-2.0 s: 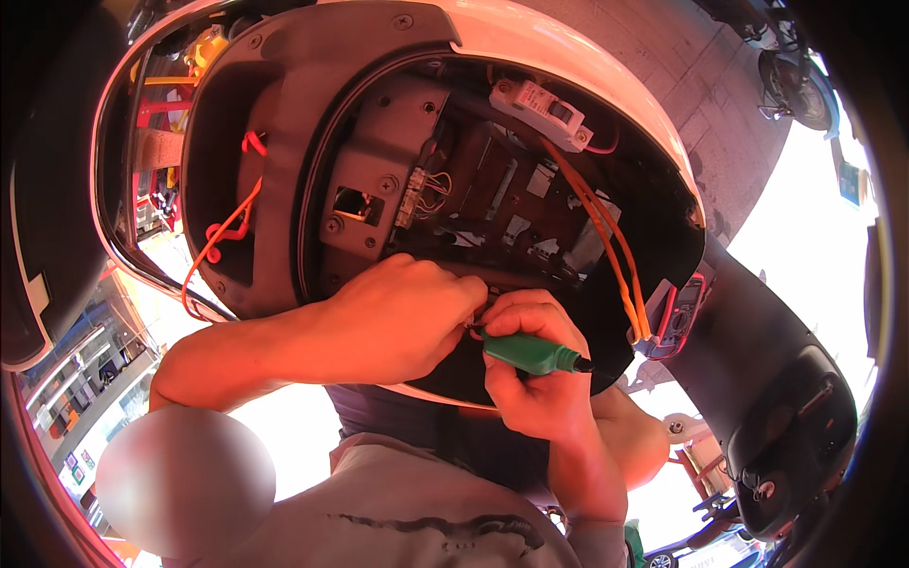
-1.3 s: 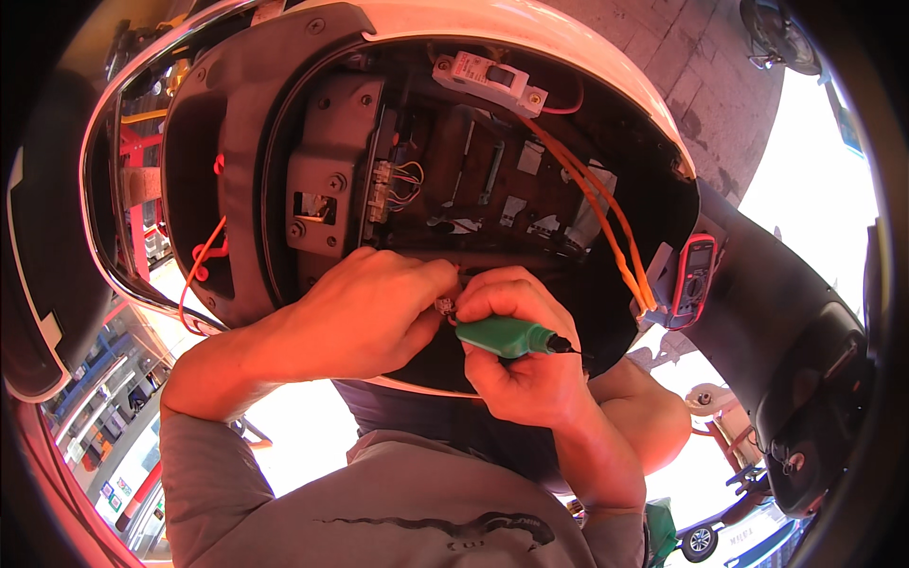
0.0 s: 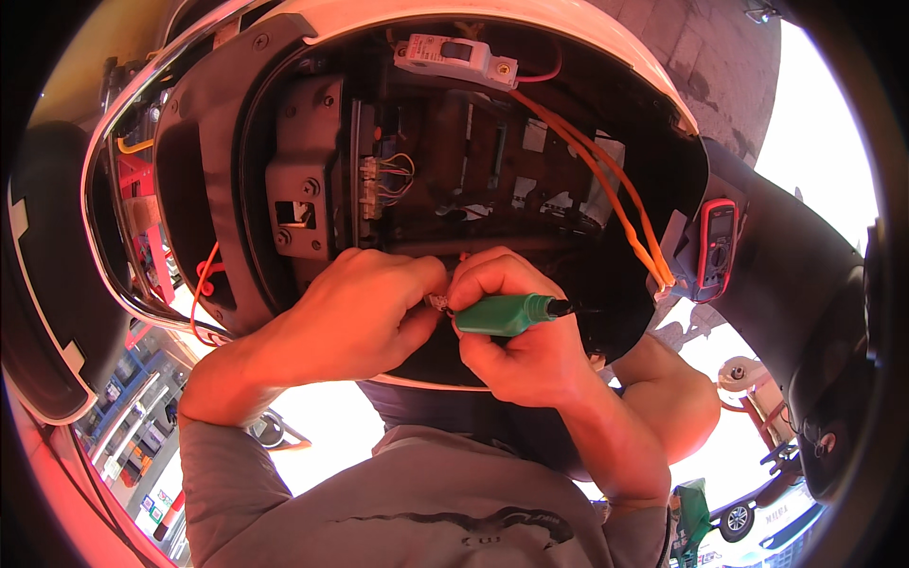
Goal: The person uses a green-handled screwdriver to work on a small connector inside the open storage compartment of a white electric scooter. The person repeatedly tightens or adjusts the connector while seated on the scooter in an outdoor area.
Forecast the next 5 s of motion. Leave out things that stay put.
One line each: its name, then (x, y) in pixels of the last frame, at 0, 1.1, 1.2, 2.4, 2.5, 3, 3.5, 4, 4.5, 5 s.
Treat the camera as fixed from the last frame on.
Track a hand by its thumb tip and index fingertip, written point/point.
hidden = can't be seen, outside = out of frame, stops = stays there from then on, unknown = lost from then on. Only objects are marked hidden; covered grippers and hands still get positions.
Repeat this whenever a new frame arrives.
green-handled screwdriver: (503, 315) (524, 300) (515, 311) (536, 300) (534, 305) (530, 313) (530, 315) (528, 320) (527, 322) (524, 330)
right hand: (465, 328)/(457, 301) (470, 316)/(471, 296) (472, 317)/(473, 297) (476, 318)/(479, 295) (474, 319)/(478, 300) (471, 322)/(474, 305) (468, 319)/(473, 309) (469, 319)/(474, 312) (474, 325)/(473, 312) (473, 329)/(468, 317)

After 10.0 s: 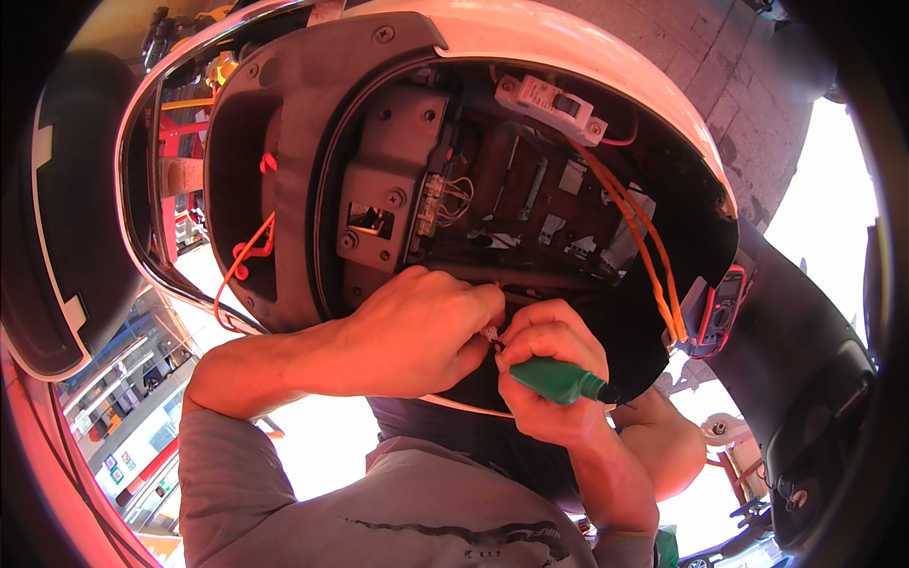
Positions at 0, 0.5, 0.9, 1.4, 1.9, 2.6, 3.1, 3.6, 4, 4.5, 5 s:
green-handled screwdriver: (554, 379) (549, 383) (547, 380) (558, 358) (557, 351) (547, 347) (546, 348) (567, 342) (566, 346) (557, 355) (557, 353)
right hand: (502, 360)/(509, 358) (503, 359)/(508, 358) (503, 360)/(504, 354) (502, 359)/(503, 341) (499, 354)/(503, 339) (510, 357)/(515, 326) (500, 353)/(515, 327) (513, 346)/(528, 324) (509, 350)/(524, 327) (507, 356)/(522, 336) (503, 356)/(519, 338)

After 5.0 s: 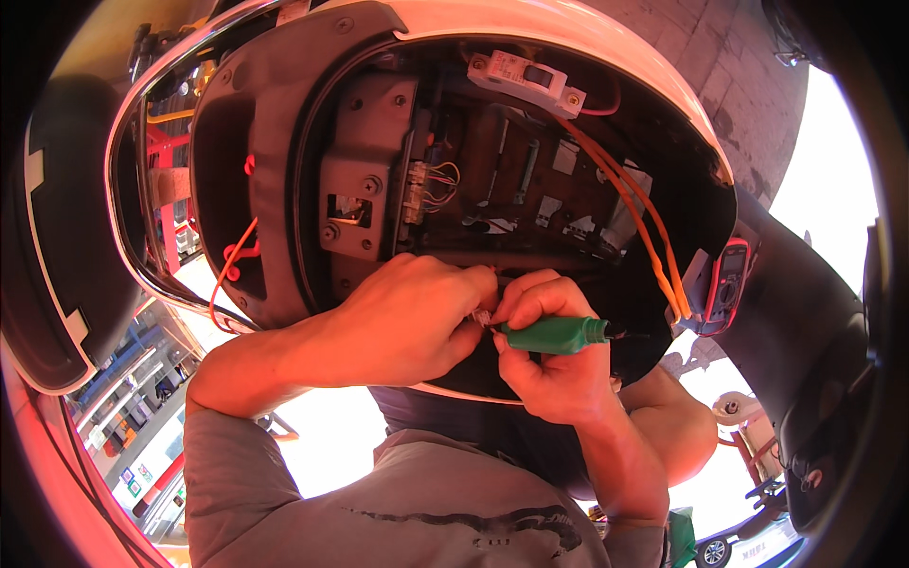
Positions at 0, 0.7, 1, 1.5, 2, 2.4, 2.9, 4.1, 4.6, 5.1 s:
green-handled screwdriver: (554, 335) (562, 327) (570, 328) (566, 331) (573, 322) (582, 315) (581, 319) (572, 336) stops
left hand: (470, 326)/(475, 309) (474, 322)/(475, 307) (481, 319)/(483, 302) (478, 318)/(478, 303) (483, 319)/(475, 297) (482, 314)/(483, 291) (486, 319)/(475, 294) stops
right hand: (499, 342)/(512, 321) (498, 337)/(506, 319) (504, 333)/(515, 315) (499, 332)/(507, 316) (504, 332)/(508, 314) (507, 328)/(518, 311) (509, 324)/(519, 309) (504, 329)/(513, 322) stops

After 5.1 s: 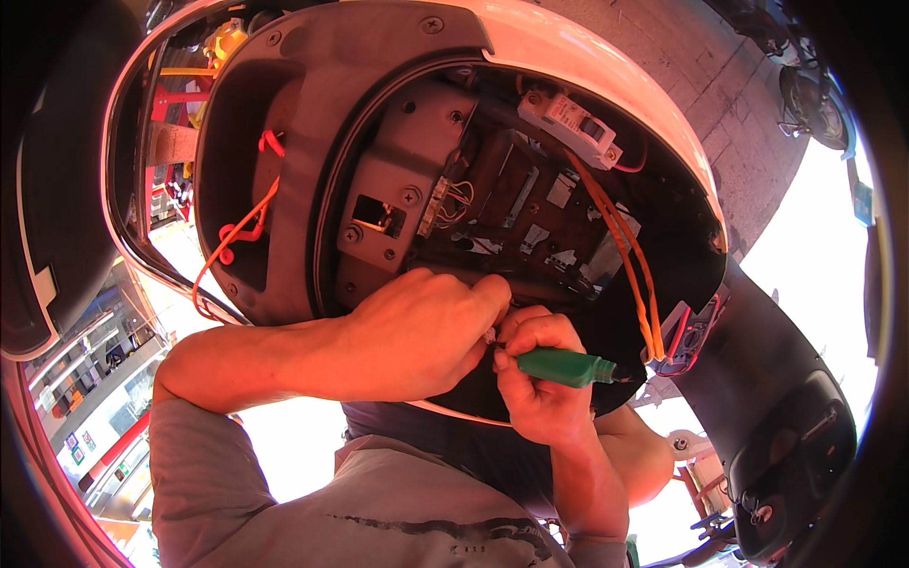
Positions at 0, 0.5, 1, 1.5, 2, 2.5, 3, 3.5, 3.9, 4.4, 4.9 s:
green-handled screwdriver: (562, 368) (558, 371) (554, 369) (543, 364) (544, 340) (540, 351) (546, 347) (543, 356) (538, 352) (570, 346) (574, 339)
small white wire connector: (490, 335) (488, 334) (486, 331) (479, 330) stops
right hand: (496, 353)/(509, 347) (495, 356)/(504, 350) (493, 350)/(503, 346) (488, 353)/(495, 345) (486, 347)/(490, 331) (487, 352)/(493, 336) (494, 350)/(497, 337) (489, 354)/(496, 340) (489, 356)/(492, 343) (500, 348)/(514, 332) (508, 344)/(525, 320)

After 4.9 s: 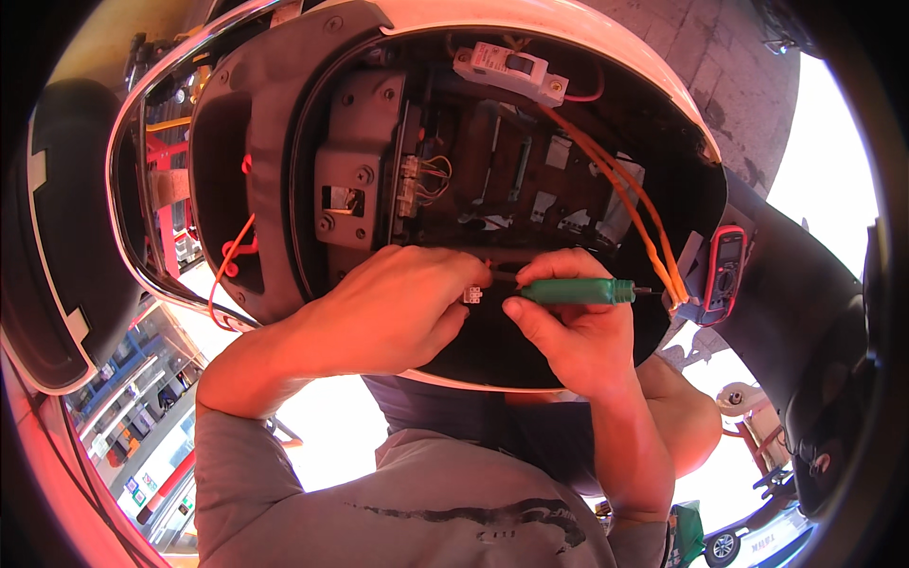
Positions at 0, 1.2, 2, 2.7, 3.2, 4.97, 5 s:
green-handled screwdriver: (575, 291) (575, 291) (563, 313) (552, 287) (549, 290) (538, 305) (538, 304)
left hand: (460, 304)/(473, 285) (446, 303)/(469, 281) (450, 301)/(463, 281) (443, 298)/(462, 283) (449, 300)/(460, 286) (444, 308)/(450, 295) (444, 308)/(450, 295)
right hand: (508, 307)/(519, 280) (535, 303)/(530, 270) (520, 328)/(518, 304) (515, 319)/(540, 262) (511, 323)/(537, 267) (501, 339)/(530, 288) (501, 339)/(531, 288)

